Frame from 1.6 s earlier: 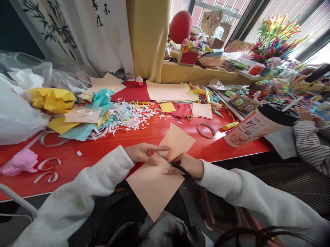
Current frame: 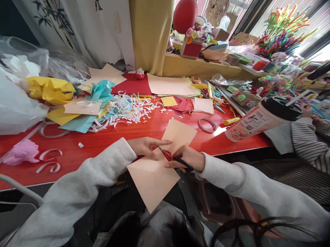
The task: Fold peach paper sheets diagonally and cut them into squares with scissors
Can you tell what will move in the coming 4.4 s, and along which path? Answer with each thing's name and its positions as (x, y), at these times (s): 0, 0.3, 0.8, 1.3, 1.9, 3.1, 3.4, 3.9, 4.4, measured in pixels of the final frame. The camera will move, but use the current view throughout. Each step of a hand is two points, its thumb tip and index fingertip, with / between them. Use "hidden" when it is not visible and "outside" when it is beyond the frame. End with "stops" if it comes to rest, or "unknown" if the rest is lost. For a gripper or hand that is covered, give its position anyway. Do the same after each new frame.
black-handled scissors: (175, 159) (175, 158) (206, 157) (220, 162) (189, 174) (214, 165) (200, 178) (197, 174) (194, 171)
peach paper sheet: (153, 180) (152, 179) (155, 149) (156, 151) (167, 160) (165, 143) (167, 148) (167, 150) (166, 151)
peach paper sheet: (179, 135) (179, 134) (157, 120) stops
left hand: (159, 160)/(172, 143) (159, 161)/(170, 142) (155, 139)/(154, 121) (153, 165)/(147, 148) (174, 172)/(177, 168) (162, 143)/(166, 130) (161, 146)/(169, 132) (161, 148)/(170, 135) (161, 149)/(170, 136)
right hand: (164, 166)/(179, 170) (164, 166)/(179, 169) (194, 165)/(195, 163) (209, 156)/(203, 155) (171, 179)/(183, 158) (204, 169)/(194, 158) (193, 189)/(184, 178) (187, 180)/(186, 179) (184, 179)/(189, 181)

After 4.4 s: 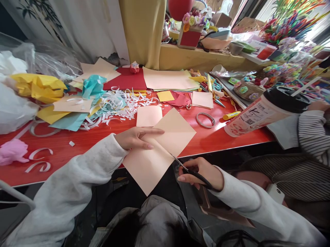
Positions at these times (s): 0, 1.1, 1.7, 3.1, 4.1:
black-handled scissors: (188, 169) (185, 170) (183, 168) (179, 164) (177, 164)
peach paper sheet: (159, 149) (159, 153) (158, 154) (158, 157) (158, 160)
left hand: (153, 147)/(163, 132) (153, 150)/(164, 135) (154, 150)/(164, 136) (154, 153)/(166, 138) (154, 155)/(168, 140)
right hand: (177, 178)/(182, 179) (174, 180)/(182, 179) (171, 178)/(181, 177) (168, 175)/(171, 172) (165, 172)/(165, 166)

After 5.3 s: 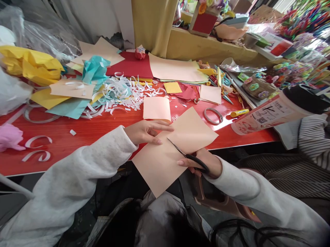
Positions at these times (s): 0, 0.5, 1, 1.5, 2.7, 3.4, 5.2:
black-handled scissors: (188, 156) (187, 157) (185, 156) (183, 155) (220, 154) (198, 139) (237, 75)
peach paper sheet: (166, 158) (164, 160) (162, 162) (158, 164) (161, 170) (173, 141) (216, 85)
peach paper sheet: (157, 108) (157, 108) (157, 108) (157, 108) (157, 108) (157, 108) (157, 93)
peach paper square: hidden hidden hidden hidden (194, 128) (183, 160) hidden
left hand: (163, 144)/(174, 131) (163, 145)/(175, 131) (163, 145)/(176, 133) (163, 145)/(176, 132) (161, 142)/(172, 127) (168, 122)/(162, 117) (149, 100)/(158, 93)
right hand: (175, 165)/(178, 163) (174, 166)/(178, 163) (172, 163)/(167, 151) (170, 161)/(164, 144) (202, 147)/(209, 135) (185, 143)/(185, 133) (220, 71)/(231, 65)

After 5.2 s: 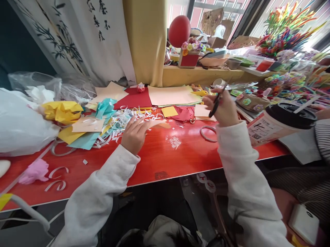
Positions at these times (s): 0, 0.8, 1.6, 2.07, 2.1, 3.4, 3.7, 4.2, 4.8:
black-handled scissors: (217, 103) (198, 126) (189, 148) (189, 149) (190, 149) (200, 143) (223, 152) (178, 192) (176, 187)
peach paper sheet: (152, 123) (155, 136) (155, 162) (150, 151) (149, 150) (159, 160) (149, 153) (154, 154) (153, 156)
left hand: (146, 129)/(154, 123) (135, 150)/(135, 140) (139, 156)/(135, 164) (129, 144)/(129, 148) (128, 144)/(128, 148) (143, 165)/(140, 161) (135, 158)/(132, 154) (134, 165)/(128, 155) (136, 167)/(133, 159)
right hand: (202, 101)/(210, 95) (176, 131)/(182, 123) (177, 163)/(175, 142) (178, 156)/(175, 144) (180, 155)/(177, 143) (184, 144)/(191, 143) (211, 151)/(204, 140) (166, 205)/(163, 191) (164, 196)/(169, 195)

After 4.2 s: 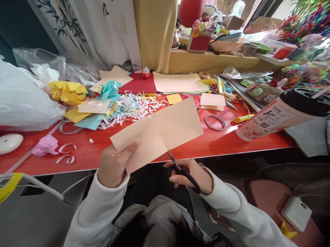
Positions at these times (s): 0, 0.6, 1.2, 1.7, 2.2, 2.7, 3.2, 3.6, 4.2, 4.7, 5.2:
black-handled scissors: (179, 170) (178, 166) (176, 164) (175, 162) (173, 163) (173, 163) (174, 161) (173, 161) (172, 157) (171, 155) (171, 154)
peach paper sheet: (158, 134) (157, 135) (157, 139) (155, 139) (153, 141) (156, 144) (156, 146) (156, 147) (154, 148) (152, 153) (150, 158)
left hand: (138, 142)/(132, 134) (140, 144)/(137, 138) (141, 146)/(139, 141) (140, 148)/(138, 141) (140, 148)/(137, 141) (143, 150)/(140, 141) (144, 151)/(143, 146) (144, 151)/(143, 146) (147, 154)/(145, 148) (149, 157)/(147, 150) (149, 159)/(148, 150)
right hand: (167, 179)/(165, 170) (166, 172)/(170, 173) (165, 168)/(169, 172) (163, 165)/(164, 169) (161, 167)/(163, 170) (162, 168)/(166, 170) (162, 168)/(166, 170) (161, 167)/(169, 171) (162, 163)/(173, 170) (161, 161)/(168, 165) (161, 160)/(170, 165)

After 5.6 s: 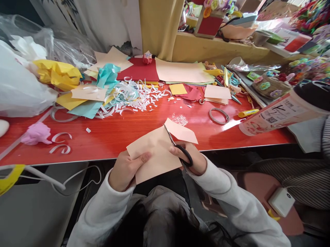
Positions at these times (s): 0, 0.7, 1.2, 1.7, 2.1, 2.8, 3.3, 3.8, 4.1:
black-handled scissors: (177, 146) (171, 162) (176, 178) (212, 129) (199, 127) (176, 124) stops
peach paper sheet: (154, 153) (130, 148) (179, 136) (172, 124) (159, 119) hidden hidden hidden (213, 62)
peach paper square: (181, 132) (178, 136) (191, 145) hidden hidden hidden hidden hidden hidden
stack of peach and red paper squares: (217, 94) (217, 94) (217, 94) (217, 94) (217, 94) (217, 94) (216, 85) (214, 73) (212, 60)
left hand: (155, 153)/(152, 142) (133, 145)/(133, 151) (178, 140)/(171, 116) (172, 124)/(163, 110) (160, 120)/(150, 107) (158, 118)/(153, 115) (160, 120)/(155, 116) (160, 121)/(156, 117) (165, 109)/(152, 93)
right hand: (165, 150)/(174, 159) (160, 166)/(167, 172) (172, 194)/(175, 183) (208, 133)/(216, 120) (179, 124)/(175, 117) unknown

